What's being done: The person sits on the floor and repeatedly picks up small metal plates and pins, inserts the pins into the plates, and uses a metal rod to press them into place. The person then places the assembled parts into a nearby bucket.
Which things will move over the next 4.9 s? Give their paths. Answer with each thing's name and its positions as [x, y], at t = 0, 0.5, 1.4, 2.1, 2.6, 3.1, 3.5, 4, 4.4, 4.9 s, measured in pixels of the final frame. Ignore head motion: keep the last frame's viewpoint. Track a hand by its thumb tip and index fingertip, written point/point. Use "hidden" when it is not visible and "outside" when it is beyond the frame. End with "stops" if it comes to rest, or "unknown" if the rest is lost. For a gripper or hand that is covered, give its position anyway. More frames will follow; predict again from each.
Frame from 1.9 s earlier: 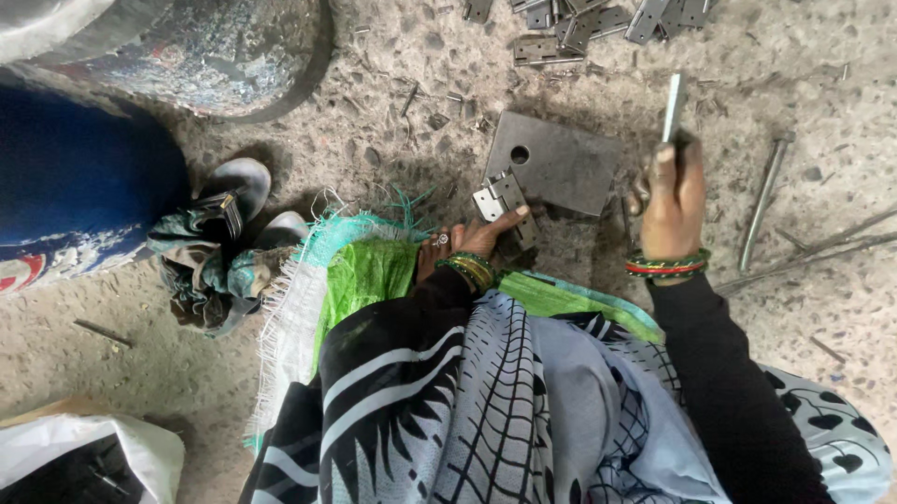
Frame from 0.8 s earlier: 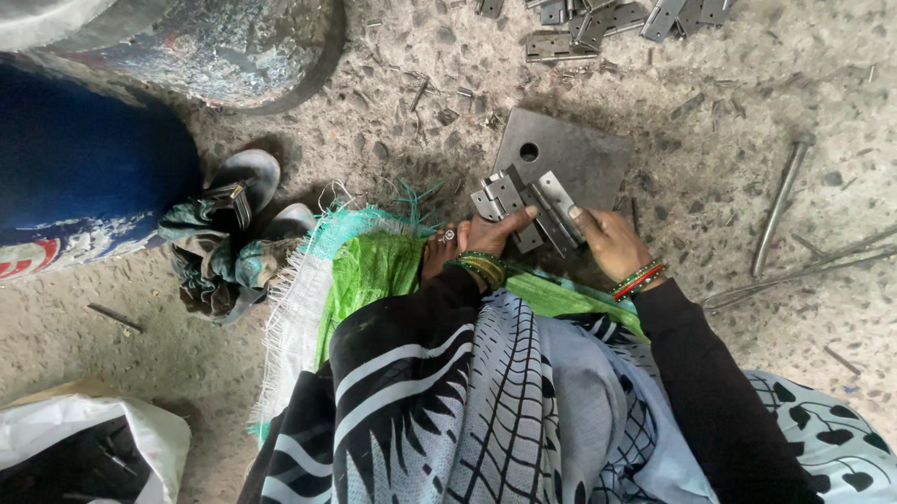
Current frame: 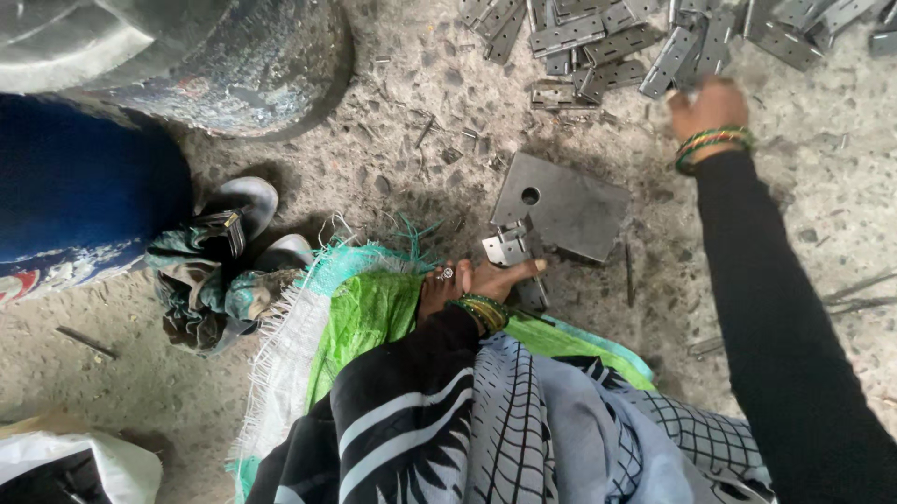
stack of steel hinges: [516, 256] [517, 251] [517, 255] [511, 247] [515, 244] [517, 248] [525, 261] [545, 276] [526, 264] [525, 257]
steel hinge: [697, 87] [670, 136] [602, 217] [561, 257] [540, 261] hidden hidden hidden hidden hidden
steel hinge: hidden hidden [687, 153] [687, 153] [687, 153] [687, 153] [687, 153] [687, 153] [677, 149] [661, 226]
left hand: [539, 268]/[530, 264] [538, 257]/[536, 249] [537, 257]/[531, 258] [534, 256]/[522, 257] [508, 237]/[514, 246] [509, 232]/[527, 254] [509, 236]/[525, 249] [550, 278]/[539, 266] [543, 265]/[532, 260] [542, 255]/[532, 256]
right hand: [673, 98]/[699, 88] [663, 141]/[673, 145] [605, 232]/[624, 253] [573, 270]/[572, 270] [518, 324]/[526, 283] [515, 298]/[546, 233] [549, 269]/[563, 264] [563, 264]/[566, 253] [661, 147]/[712, 143] [681, 214]/[662, 223]

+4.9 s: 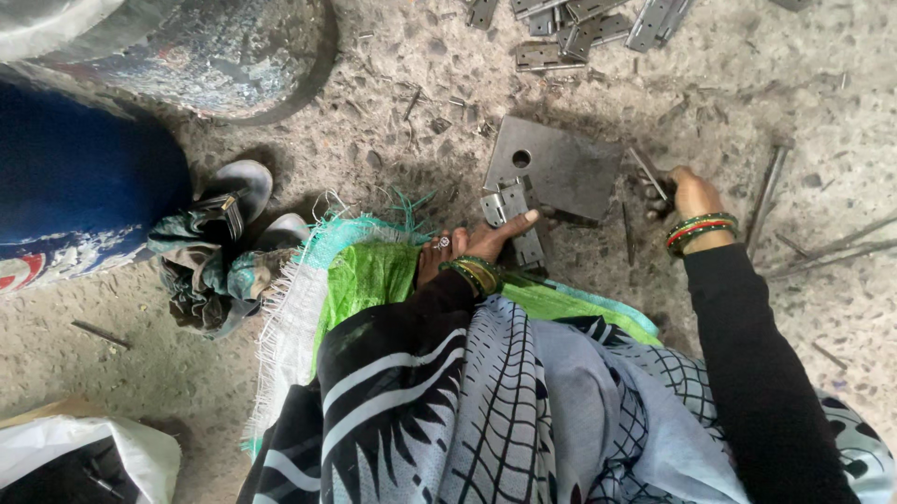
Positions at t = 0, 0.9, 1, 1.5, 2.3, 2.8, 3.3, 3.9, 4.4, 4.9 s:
stack of steel hinges: [513, 220] [508, 220] [512, 219] [499, 212] [509, 201] [539, 173] [549, 175] [547, 170] [552, 175] [544, 176]
steel hinge: [650, 175] [613, 157] [597, 178] [533, 207] hidden hidden hidden hidden hidden hidden
thick metal rod with head: [767, 193] [767, 193] [767, 193] [767, 193] [767, 193] [767, 193] [734, 183] [596, 138] [599, 150] [577, 165]
left hand: [528, 215]/[522, 220] [523, 215]/[520, 221] [524, 215]/[519, 224] [519, 216]/[518, 225] [534, 224]/[527, 212] [572, 205]/[569, 151] [566, 207]/[568, 156] [565, 210]/[565, 158] [558, 196]/[563, 150] [563, 212]/[564, 160]
right hand: [673, 161]/[655, 174] [634, 172]/[623, 184] [610, 176]/[612, 201] [555, 240]/[562, 225] [550, 258]/[552, 229] [628, 217]/[637, 188] [731, 188]/[725, 201] [625, 228]/[623, 231] [614, 229]/[614, 227] [609, 220]/[609, 228]

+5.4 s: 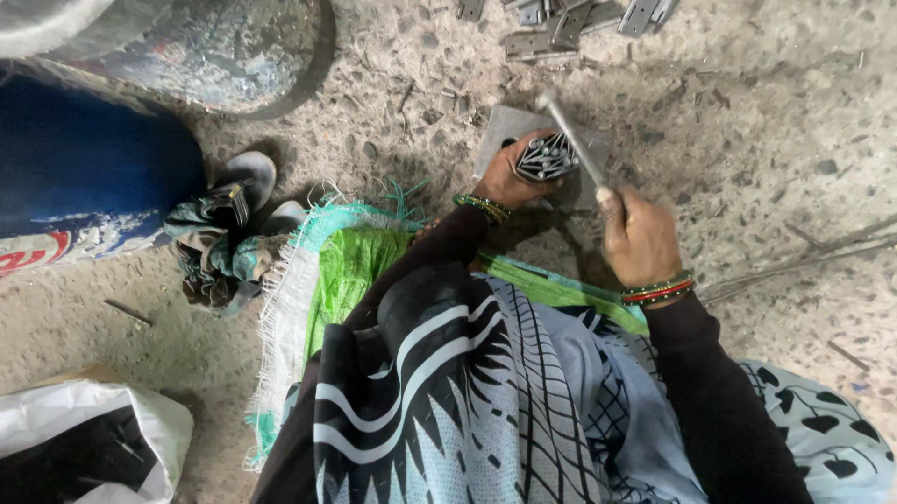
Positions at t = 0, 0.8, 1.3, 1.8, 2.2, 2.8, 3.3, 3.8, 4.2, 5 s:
stack of steel hinges: [545, 158] [511, 156] [172, 116] outside outside hidden hidden hidden hidden hidden
thick metal rod with head: [575, 146] [631, 115] [642, 130] [652, 145] stops
long bent wire tongs: [802, 262] [802, 262] hidden hidden hidden outside outside [593, 88] outside outside
left hand: [558, 185]/[559, 135] [517, 164]/[515, 143] [117, 216]/[125, 180] outside [563, 247]/[565, 206] [546, 272]/[545, 244] [521, 267]/[537, 243] [468, 242]/[445, 207] [525, 261]/[542, 241] [526, 259]/[537, 242]
right hand: [599, 195]/[605, 206] [645, 162]/[647, 196] [520, 206]/[528, 219] [500, 216]/[511, 225] [624, 170]/[630, 178] [539, 38]/[587, 6] outside [630, 120]/[635, 103] outside outside

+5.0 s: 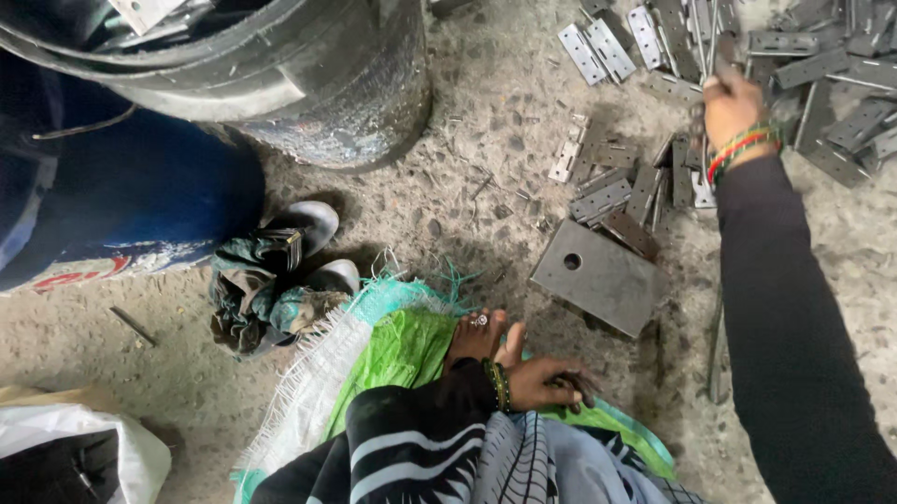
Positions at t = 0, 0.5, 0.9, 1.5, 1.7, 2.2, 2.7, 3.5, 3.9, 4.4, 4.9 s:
long bent wire tongs: [709, 56] [693, 112] [675, 231] [817, 72] [771, 157] [712, 324] [820, 352] [825, 383] stops
steel hinge: hidden hidden hidden hidden hidden [730, 263] [727, 254] [645, 308] [621, 325] [570, 325] [567, 333]
steel hinge: hidden hidden hidden hidden hidden hidden [756, 255] [756, 255] [756, 255] [756, 255] [777, 279]
steel hinge: [677, 88] [661, 135] [650, 171] [603, 204] stops
left hand: [571, 400]/[580, 380] [564, 391]/[574, 368] [569, 406]/[590, 393] [560, 394]/[570, 376] [573, 403]/[590, 393] [574, 359]/[581, 351] [579, 357]/[587, 348] [580, 350]/[591, 343] [572, 332]/[576, 328] [576, 336]/[572, 323] [571, 334]/[570, 323]
right hand: [707, 76]/[708, 63] [697, 153]/[699, 149] [676, 277]/[681, 258] [811, 88]/[820, 78] [756, 192]/[759, 188] [704, 369]/[703, 360] [770, 343]/[798, 348] [659, 312]/[646, 317] [645, 325]/[636, 344] [717, 267]/[727, 262] [773, 285]/[788, 281]

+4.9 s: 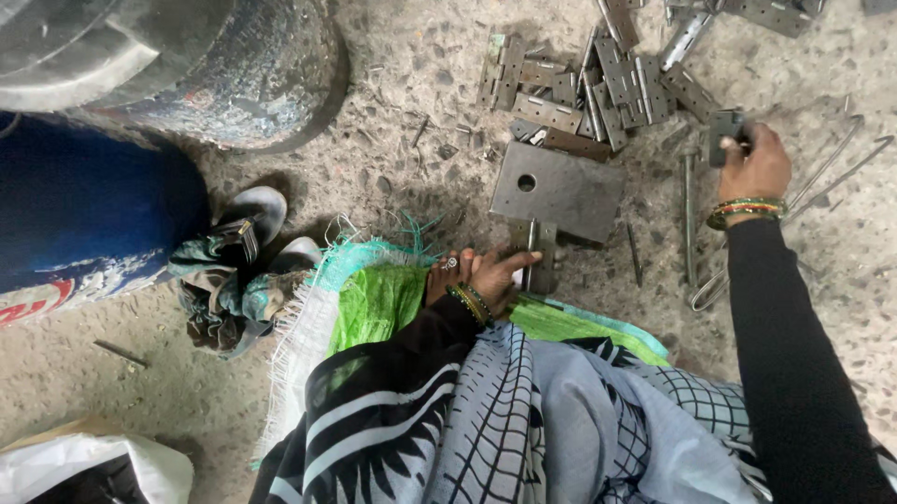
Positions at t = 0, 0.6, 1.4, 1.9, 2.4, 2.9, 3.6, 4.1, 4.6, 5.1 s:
steel hinge: [534, 256] [515, 264] [506, 259] hidden hidden hidden hidden hidden hidden hidden
steel hinge: [727, 137] [603, 228] [556, 245] hidden hidden hidden hidden hidden hidden hidden
steel hinge: [547, 113] [547, 113] [547, 113] [538, 110] [662, 127] [622, 191] [543, 239] [541, 241] [531, 232] hidden
left hand: [533, 255]/[534, 246] [531, 253]/[538, 254] [520, 241]/[521, 245] [523, 244]/[525, 240] [527, 242]/[525, 246] [535, 250]/[536, 247] [531, 245]/[522, 252] [542, 253]/[529, 264] [514, 237]/[517, 243] [520, 246]/[515, 243]
right hand: [725, 144]/[740, 135] [626, 216]/[598, 239] [563, 247]/[573, 238] [531, 135]/[542, 108] [651, 164]/[644, 156] [630, 222]/[623, 218] [560, 260]/[560, 250] [569, 262]/[565, 247] [561, 266]/[559, 248] [676, 119]/[702, 91]

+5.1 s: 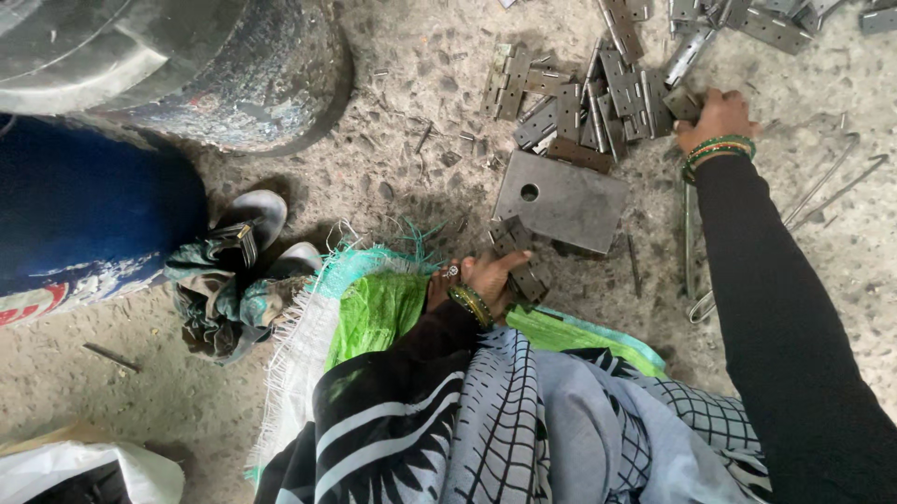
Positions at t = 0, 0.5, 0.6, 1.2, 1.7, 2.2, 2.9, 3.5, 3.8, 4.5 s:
steel hinge: [687, 105] [643, 181] [589, 224] hidden hidden hidden hidden hidden hidden hidden
steel hinge: [652, 102] [652, 102] [652, 102] [635, 92] [690, 78] [585, 213] [515, 251] hidden hidden hidden
steel hinge: hidden hidden hidden hidden [642, 102] [642, 102] [642, 102] [739, 79] [600, 205] [564, 246]
left hand: [524, 249]/[518, 246] [522, 241]/[522, 241] [522, 242]/[525, 239] [533, 256]/[530, 253] [537, 254]/[524, 256] [540, 256]/[530, 260] [519, 247]/[521, 248] [539, 258]/[539, 252] [542, 256]/[542, 250] [539, 248]/[510, 256]
right hand: [682, 126]/[709, 100] [643, 200]/[640, 192] [605, 216]/[611, 212] [611, 103]/[636, 91] [687, 109]/[693, 94] [597, 251]/[611, 213] [622, 151]/[628, 145] [726, 100]/[742, 87] [611, 226]/[616, 182] [568, 260]/[573, 265]

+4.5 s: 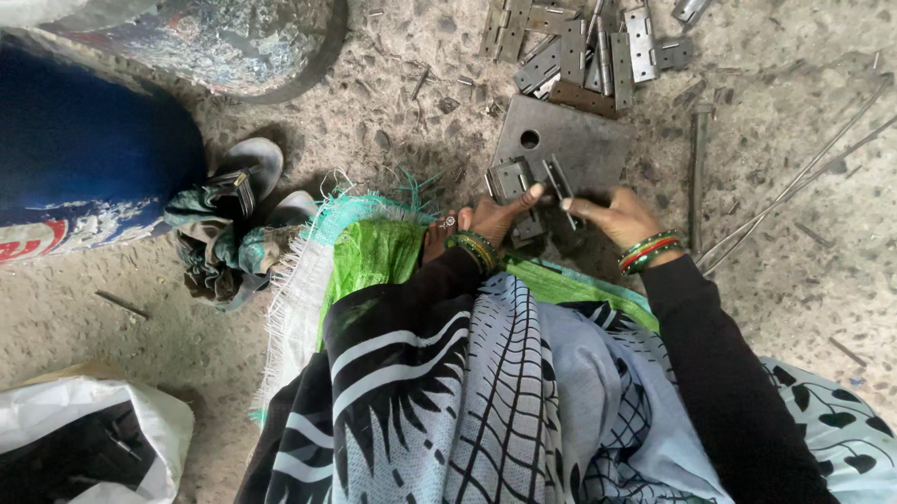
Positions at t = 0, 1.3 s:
steel hinge: [562, 192] [511, 201]
left hand: [536, 193]/[507, 206] [512, 201]/[516, 197]
right hand: [565, 206]/[570, 212] [581, 123]/[598, 110]

